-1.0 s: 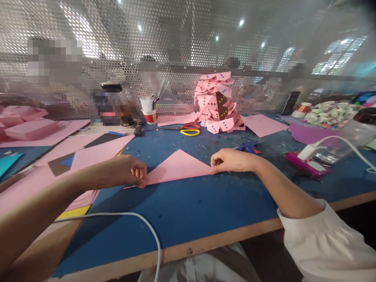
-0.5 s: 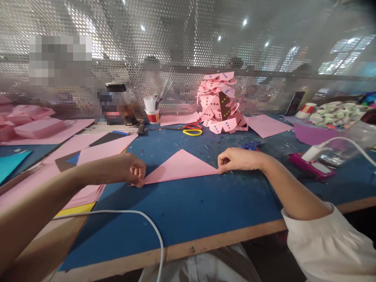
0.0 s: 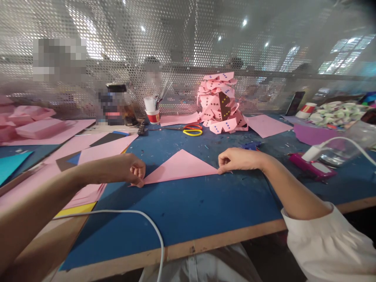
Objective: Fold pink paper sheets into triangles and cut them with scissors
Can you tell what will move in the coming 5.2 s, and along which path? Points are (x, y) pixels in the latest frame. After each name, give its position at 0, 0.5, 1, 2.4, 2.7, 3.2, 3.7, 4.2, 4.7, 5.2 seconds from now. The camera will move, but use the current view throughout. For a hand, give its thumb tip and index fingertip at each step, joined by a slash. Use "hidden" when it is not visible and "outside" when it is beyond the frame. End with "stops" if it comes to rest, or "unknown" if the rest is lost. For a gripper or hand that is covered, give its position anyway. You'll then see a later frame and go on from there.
left hand: (142, 183)/(137, 186) (138, 183)/(133, 185) (152, 178)/(146, 177) (171, 177)/(165, 179) (171, 177)/(166, 179) (174, 174)/(166, 179) (175, 175)/(173, 177) (176, 175)/(170, 177) (175, 175)/(173, 175) (170, 178)/(167, 178)
right hand: (219, 174)/(225, 172) (219, 174)/(225, 172) (219, 174)/(226, 172) (219, 175)/(224, 170) (211, 169)/(217, 167) (193, 174)/(195, 173) (189, 175)/(189, 175) (188, 174)/(189, 174) (196, 173)/(194, 174) (204, 173)/(202, 174)

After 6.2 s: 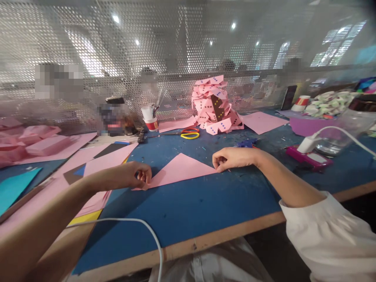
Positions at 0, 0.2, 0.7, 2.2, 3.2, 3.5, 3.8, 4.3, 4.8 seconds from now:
left hand: (149, 185)/(147, 185) (145, 186)/(144, 186) (142, 186)/(142, 186) (162, 181)/(163, 183) (164, 182)/(159, 183) (163, 181)/(158, 183) (160, 182)/(155, 184) stops
right hand: (218, 172)/(218, 171) (219, 172)/(218, 171) (202, 174)/(202, 172) (197, 175)/(198, 178) (198, 175)/(200, 175) (199, 175)/(200, 174) (200, 175)/(202, 173) (203, 174)/(204, 174) (206, 174)/(205, 174)

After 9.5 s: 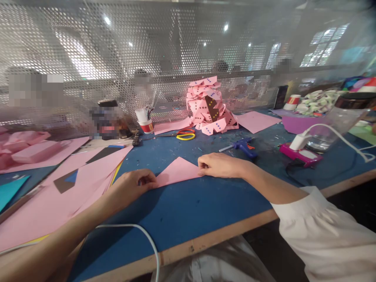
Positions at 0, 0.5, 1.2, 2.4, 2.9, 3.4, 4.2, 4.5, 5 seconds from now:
left hand: (158, 183)/(155, 185) (155, 183)/(151, 186) (149, 183)/(147, 186) (147, 185)/(151, 187) (152, 185)/(157, 187) (157, 185)/(159, 186) (158, 185)/(164, 185) (158, 184)/(165, 184) (157, 185)/(167, 183)
right hand: (200, 174)/(205, 172) (201, 174)/(206, 172) (203, 173)/(206, 172) (207, 171)/(205, 174) (201, 175)/(202, 175) (195, 175)/(200, 176) (192, 177)/(190, 178) stops

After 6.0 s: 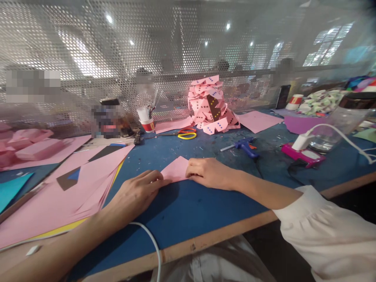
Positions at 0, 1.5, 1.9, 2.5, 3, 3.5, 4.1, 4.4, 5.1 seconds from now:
left hand: (158, 185)/(170, 183) (162, 185)/(174, 184) (172, 179)/(172, 181) (170, 180)/(172, 180) (166, 180)/(166, 181) (161, 182)/(161, 183) (158, 183)/(156, 184) unknown
right hand: (191, 176)/(188, 179) (188, 178)/(183, 180) (182, 176)/(183, 177) (183, 177)/(183, 177) (193, 175)/(192, 175) (199, 174)/(198, 174) (208, 172)/(206, 172) (213, 171)/(211, 172) (218, 170)/(215, 171)

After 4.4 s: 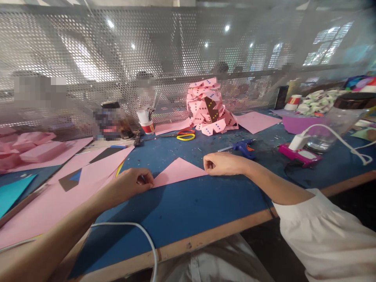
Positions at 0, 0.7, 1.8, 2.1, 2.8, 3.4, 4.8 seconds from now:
right hand: (211, 172)/(209, 172) (216, 171)/(213, 172) (208, 170)/(203, 168) (196, 180)/(196, 178) (196, 176)/(196, 178) (196, 174)/(196, 173) (186, 180)/(181, 182)

